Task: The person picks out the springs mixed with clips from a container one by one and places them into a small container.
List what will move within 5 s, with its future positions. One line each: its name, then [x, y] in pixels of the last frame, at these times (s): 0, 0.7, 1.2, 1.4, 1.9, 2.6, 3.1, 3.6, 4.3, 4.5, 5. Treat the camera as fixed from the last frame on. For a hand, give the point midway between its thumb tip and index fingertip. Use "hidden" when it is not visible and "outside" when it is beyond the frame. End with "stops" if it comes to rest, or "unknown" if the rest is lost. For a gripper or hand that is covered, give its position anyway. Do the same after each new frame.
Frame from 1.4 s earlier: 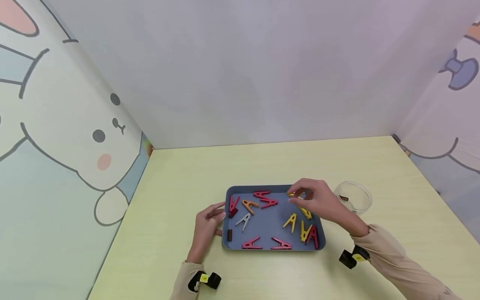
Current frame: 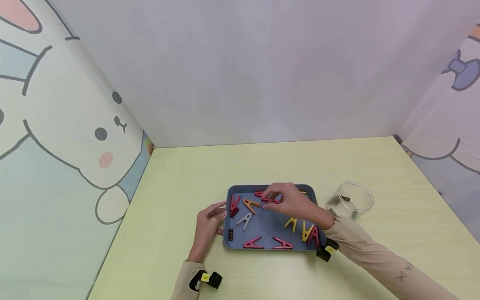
right hand: [264, 208] [255, 208] [247, 212] [245, 213] [240, 217] [234, 219] [232, 218] [231, 214] [233, 216] stops

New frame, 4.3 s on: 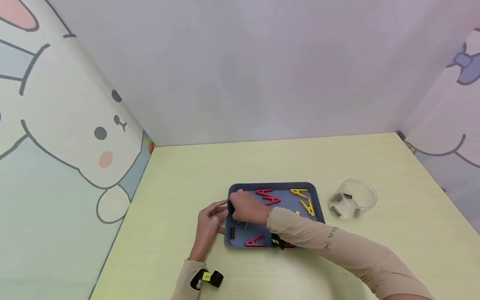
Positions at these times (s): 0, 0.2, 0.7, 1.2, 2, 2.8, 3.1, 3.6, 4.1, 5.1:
red spring: [237, 207] [238, 207] [240, 207] [246, 207] [250, 208] [256, 208] [259, 208] [266, 207] [273, 205] [292, 203]
right hand: [234, 214] [235, 215] [237, 213] [243, 211] [249, 213] [255, 213] [258, 213] [265, 211] [272, 210] [295, 212]

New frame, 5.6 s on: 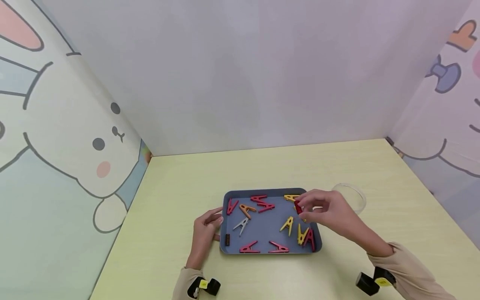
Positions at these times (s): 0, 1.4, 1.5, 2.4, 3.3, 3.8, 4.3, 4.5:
red spring: [299, 208] [330, 203] [333, 202] [346, 198] [350, 197] stops
right hand: [302, 214] [335, 211] [338, 210] [351, 205] [354, 204] stops

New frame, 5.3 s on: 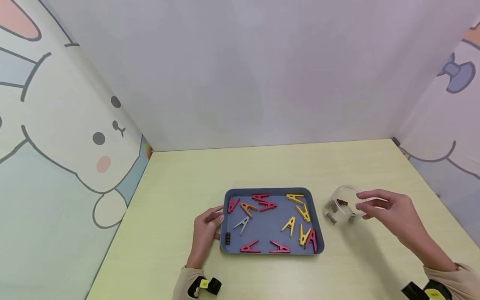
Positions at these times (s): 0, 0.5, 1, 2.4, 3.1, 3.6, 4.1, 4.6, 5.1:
right hand: [361, 204] [354, 203] [337, 205] [297, 211] [279, 215] [268, 219] [256, 222] [248, 227] [242, 231]

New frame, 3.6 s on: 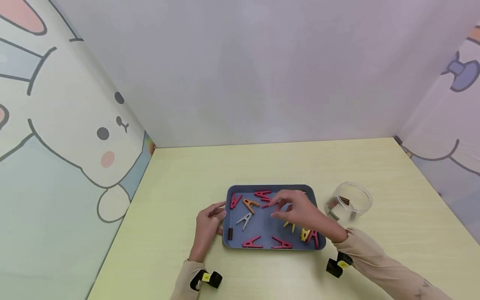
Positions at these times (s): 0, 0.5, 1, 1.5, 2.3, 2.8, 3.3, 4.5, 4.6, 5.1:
brown spring: [230, 234] [230, 234] [230, 234] [230, 234] [230, 234] [230, 234] [231, 233] [236, 231] [238, 231] [241, 228]
right hand: [271, 215] [259, 218] [250, 223] [245, 227] [233, 232] [231, 238] [229, 244] [235, 238] [237, 237] [241, 234]

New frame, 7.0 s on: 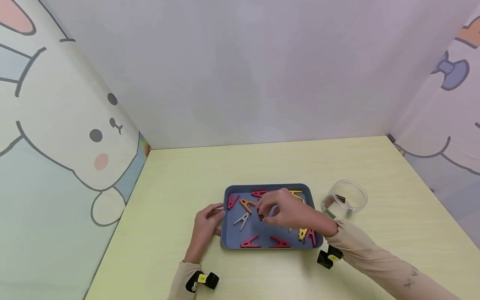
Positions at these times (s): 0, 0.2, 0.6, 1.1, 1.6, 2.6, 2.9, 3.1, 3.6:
brown spring: [261, 217] [266, 213] [278, 207] [294, 201] [312, 198] [342, 194] [346, 192] stops
right hand: [262, 221] [268, 219] [280, 214] [298, 208] [317, 206] [347, 198] [352, 197] stops

